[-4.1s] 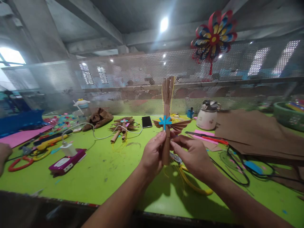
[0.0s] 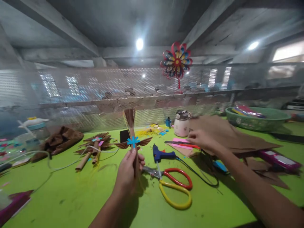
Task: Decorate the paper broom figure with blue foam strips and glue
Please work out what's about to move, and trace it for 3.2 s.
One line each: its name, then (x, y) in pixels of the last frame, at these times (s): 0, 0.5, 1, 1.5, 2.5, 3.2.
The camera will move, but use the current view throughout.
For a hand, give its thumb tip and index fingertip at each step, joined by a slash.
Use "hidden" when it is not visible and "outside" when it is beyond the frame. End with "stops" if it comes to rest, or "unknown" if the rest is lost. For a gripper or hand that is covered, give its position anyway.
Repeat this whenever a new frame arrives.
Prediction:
blue hot glue gun: (159, 154) (159, 154) (159, 154) (159, 156) (175, 144) (169, 150)
left hand: (139, 148)/(141, 153) (140, 149)/(143, 152) (138, 149)/(140, 154) (140, 151)/(142, 156) (133, 149)/(136, 154) (139, 151)/(143, 158)
right hand: (188, 139)/(193, 143) (184, 157)/(185, 160) (185, 148)/(187, 151) (168, 157)/(165, 153) (178, 145)/(173, 148) (170, 157)/(167, 161)

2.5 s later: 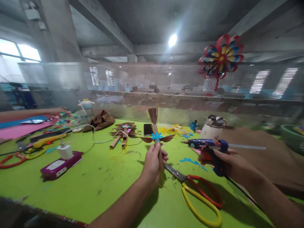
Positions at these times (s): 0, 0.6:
brown paper broom figure with blue foam flower: (156, 136) (165, 138)
blue hot glue gun: (213, 148) (204, 153)
left hand: (161, 142)/(162, 148) (169, 145)/(170, 153)
right hand: (213, 151)/(204, 152) (201, 161)/(194, 164)

